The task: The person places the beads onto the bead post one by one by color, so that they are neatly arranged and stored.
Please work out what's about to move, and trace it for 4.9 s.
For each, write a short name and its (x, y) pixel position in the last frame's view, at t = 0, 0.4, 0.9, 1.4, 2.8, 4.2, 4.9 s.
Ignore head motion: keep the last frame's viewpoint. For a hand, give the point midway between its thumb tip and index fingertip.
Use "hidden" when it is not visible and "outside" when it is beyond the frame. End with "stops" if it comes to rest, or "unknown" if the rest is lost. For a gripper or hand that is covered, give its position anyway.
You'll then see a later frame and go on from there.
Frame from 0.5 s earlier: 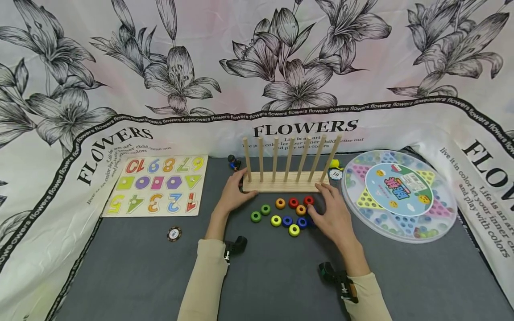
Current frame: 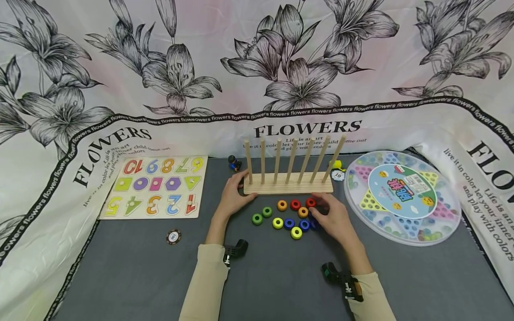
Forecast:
red bead: (311, 203) (310, 203) (310, 192) (298, 177) (250, 138) (249, 165) (251, 179)
right hand: (314, 201) (313, 198) (312, 189) (301, 174) (253, 137) (251, 137) (300, 184)

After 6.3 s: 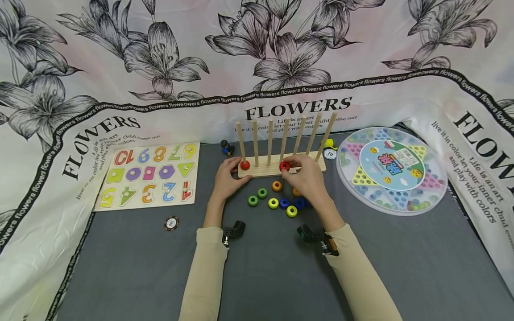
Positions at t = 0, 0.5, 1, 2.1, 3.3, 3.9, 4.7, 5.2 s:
red bead: (284, 167) (270, 145) (249, 126) (243, 157) (244, 161) stops
orange bead: (296, 192) (296, 192) (296, 192) (296, 192) (296, 192) (297, 192) (288, 177) (277, 158)
right hand: (286, 166) (272, 145) (253, 124) (240, 119) (301, 179) (299, 189) (291, 175) (278, 157)

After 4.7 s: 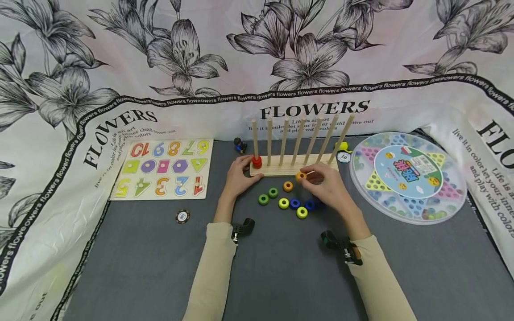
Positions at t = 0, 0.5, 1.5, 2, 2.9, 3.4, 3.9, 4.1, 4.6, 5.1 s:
orange bead: (300, 177) (291, 158) (273, 118) (270, 117) (269, 164) stops
right hand: (303, 176) (293, 157) (276, 118) (273, 116) (286, 137) (294, 161) (292, 178) (291, 182) stops

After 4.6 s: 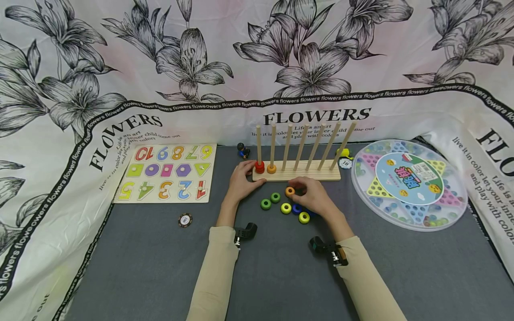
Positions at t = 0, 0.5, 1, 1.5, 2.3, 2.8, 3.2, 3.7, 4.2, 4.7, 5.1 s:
orange bead: (290, 192) (287, 187) (285, 168) (279, 142) (275, 123) (272, 165) stops
purple bead: (320, 200) (320, 200) (320, 200) (320, 200) (320, 200) (320, 200) (320, 200) (320, 200) (321, 199) (322, 198) (315, 184)
right hand: (292, 189) (291, 185) (288, 167) (283, 142) (277, 122) (281, 125) (301, 147) (319, 180) (323, 194) (323, 194) (318, 181)

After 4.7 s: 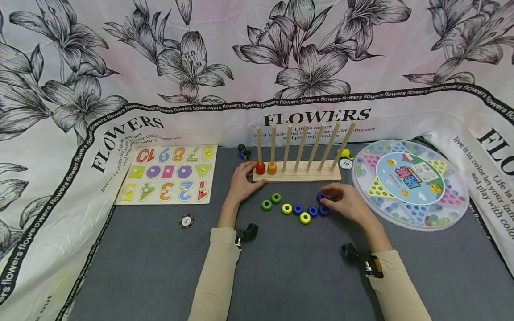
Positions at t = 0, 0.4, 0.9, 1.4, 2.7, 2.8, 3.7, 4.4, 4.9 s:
purple bead: (322, 198) (316, 185) (306, 161) (299, 138) (284, 169) stops
purple bead: (324, 210) (324, 210) (324, 210) (324, 210) (324, 210) (324, 210) (324, 210) (324, 210) (322, 197)
right hand: (324, 194) (319, 182) (308, 161) (302, 137) (303, 131) (308, 139) (328, 190) (325, 208) (325, 196)

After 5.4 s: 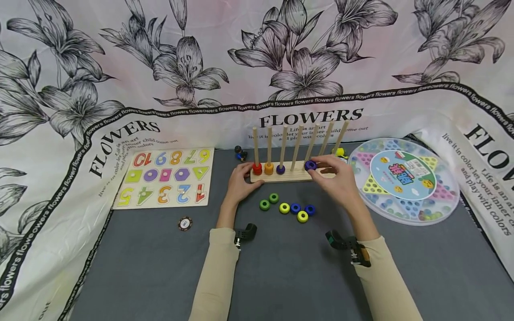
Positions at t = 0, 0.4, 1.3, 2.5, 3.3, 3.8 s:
purple bead: (310, 166) (296, 140) (286, 122) (280, 166) stops
right hand: (313, 165) (300, 141) (289, 123) (308, 172) (314, 209) (314, 204)

